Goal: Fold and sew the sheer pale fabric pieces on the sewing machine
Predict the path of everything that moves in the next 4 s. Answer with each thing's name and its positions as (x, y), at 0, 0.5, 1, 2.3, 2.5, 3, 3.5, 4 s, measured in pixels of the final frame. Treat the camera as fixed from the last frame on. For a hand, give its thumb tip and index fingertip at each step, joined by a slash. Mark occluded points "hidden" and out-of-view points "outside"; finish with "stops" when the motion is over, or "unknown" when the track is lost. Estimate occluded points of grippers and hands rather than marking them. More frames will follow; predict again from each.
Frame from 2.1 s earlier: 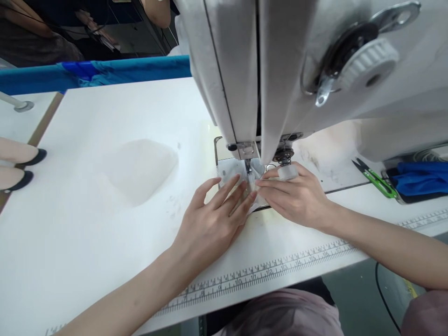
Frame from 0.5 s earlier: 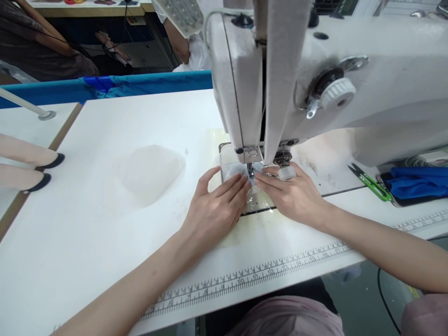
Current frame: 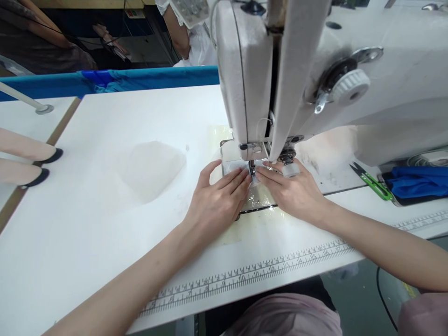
sheer pale fabric piece: (251, 168) (247, 171) (241, 187) (254, 185) (254, 184) (254, 182) stops
left hand: (247, 188)/(255, 179) (256, 200)/(246, 170) (233, 186)/(240, 181) (240, 192)/(257, 182) (239, 193)/(257, 182) (239, 193)/(256, 181) (243, 200)/(258, 187) (244, 197)/(257, 184)
right hand: (274, 180)/(261, 178) (275, 183)/(257, 174) (265, 198)/(245, 194) (260, 190)/(260, 178) (261, 189)/(261, 179) (262, 195)/(260, 178) (266, 196)/(259, 192) (266, 195)/(259, 189)

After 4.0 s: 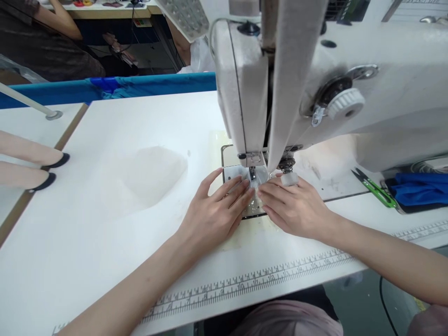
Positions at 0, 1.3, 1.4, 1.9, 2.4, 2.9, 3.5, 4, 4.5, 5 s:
sheer pale fabric piece: (254, 186) (251, 180) (253, 179) (252, 180) (262, 212) (267, 243) (202, 273) (135, 230) (134, 178) (134, 178)
left hand: (244, 204)/(257, 190) (243, 192)/(255, 175) (243, 191)/(255, 175) (243, 189)/(251, 173) (244, 207)/(247, 214) outside (165, 271)/(180, 228) (51, 198)/(96, 211) (83, 164)/(107, 168) (87, 180)/(79, 143)
right hand: (266, 202)/(259, 195) (263, 198)/(258, 186) (263, 196)/(258, 185) (264, 192)/(261, 184) (267, 224)/(259, 205) (272, 221)/(248, 232) (204, 264)/(171, 278) (171, 223)/(128, 189) (160, 169)/(134, 149) (162, 172)/(144, 148)

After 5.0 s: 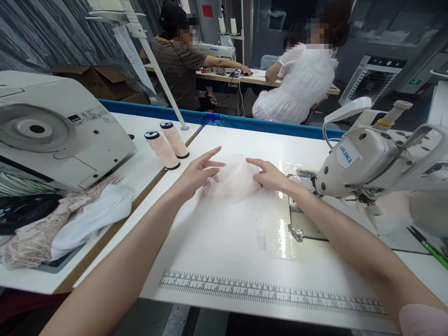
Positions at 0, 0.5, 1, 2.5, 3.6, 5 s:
sheer pale fabric piece: hidden hidden hidden hidden (381, 204) (378, 281)
left hand: (222, 171)/(220, 149) (227, 176)/(225, 164) (224, 174)/(222, 165) (316, 227)/(330, 196) (370, 240)/(393, 230) (372, 256)/(354, 250)
right hand: (257, 178)/(245, 160) (257, 179)/(246, 159) (259, 177)/(251, 164) outside/(292, 285) (420, 217)/(401, 211) (366, 244)/(370, 266)

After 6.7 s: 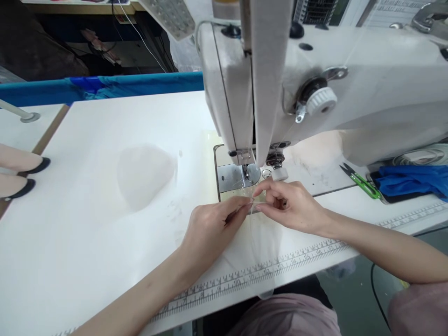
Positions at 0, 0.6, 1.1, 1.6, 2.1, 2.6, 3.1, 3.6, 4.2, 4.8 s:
sheer pale fabric piece: (258, 238) (258, 240) (253, 249) (250, 281) (255, 222) (254, 214) (253, 208) (254, 206) (253, 203) (256, 202)
left hand: (247, 205)/(249, 206) (249, 205)/(245, 209) (250, 210)/(253, 198) (250, 221)/(253, 231) (244, 204)/(247, 194) (247, 204)/(257, 193) (244, 201)/(254, 186) (245, 201)/(254, 186) (247, 198)/(252, 183) (236, 217)/(244, 221)
right hand: (259, 206)/(255, 200) (260, 207)/(254, 203) (263, 213)/(259, 214) (262, 223)/(260, 228) (252, 186)/(253, 192) (258, 189)/(254, 183) (259, 186)/(258, 185) (259, 186)/(258, 183) (260, 184)/(257, 178) (268, 206)/(271, 209)

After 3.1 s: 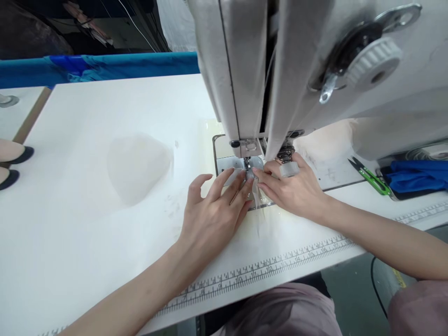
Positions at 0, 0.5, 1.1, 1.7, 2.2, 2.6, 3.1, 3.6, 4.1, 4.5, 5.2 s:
sheer pale fabric piece: (255, 203) (256, 201) (255, 198) (258, 198) (254, 184) (252, 184) (252, 186) (257, 202) (253, 198) (252, 186) (252, 186)
left hand: (246, 196)/(257, 181) (247, 196)/(256, 180) (249, 193)/(255, 177) (237, 213)/(245, 217) (256, 193)/(247, 196) (244, 189)/(246, 197) (246, 190)/(239, 210) (253, 216)/(252, 217) (252, 221)/(256, 208) (248, 206)/(255, 191) (245, 189)/(255, 178)
right hand: (261, 181)/(261, 178) (262, 180)/(261, 177) (263, 178)/(259, 171) (272, 202)/(275, 206) (274, 181)/(262, 183) (274, 181)/(258, 180) (273, 183)/(258, 181) (272, 204)/(267, 207) (270, 202)/(265, 206) (269, 187)/(260, 189) (261, 182)/(257, 183)

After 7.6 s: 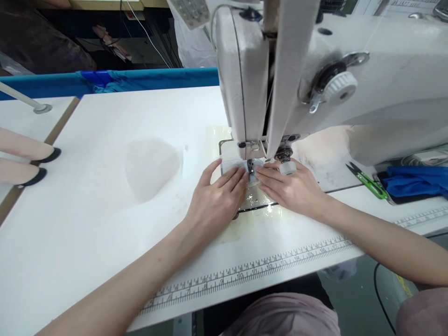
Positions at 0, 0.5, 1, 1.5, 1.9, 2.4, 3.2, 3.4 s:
sheer pale fabric piece: (249, 167) (249, 167) (249, 167) (251, 183) (253, 185) (255, 187) (254, 184) (254, 183)
left hand: (246, 186)/(254, 177) (246, 184)/(254, 176) (250, 189)/(248, 166) (236, 186)/(249, 178) (244, 192)/(255, 181) (252, 196)/(256, 180) (251, 194)/(255, 178) (257, 209)/(258, 186)
right hand: (263, 184)/(257, 177) (262, 184)/(257, 174) (263, 184)/(259, 177) (269, 189)/(254, 193) (276, 186)/(262, 189) (266, 184)/(261, 179) (264, 185)/(259, 178) (268, 193)/(258, 186)

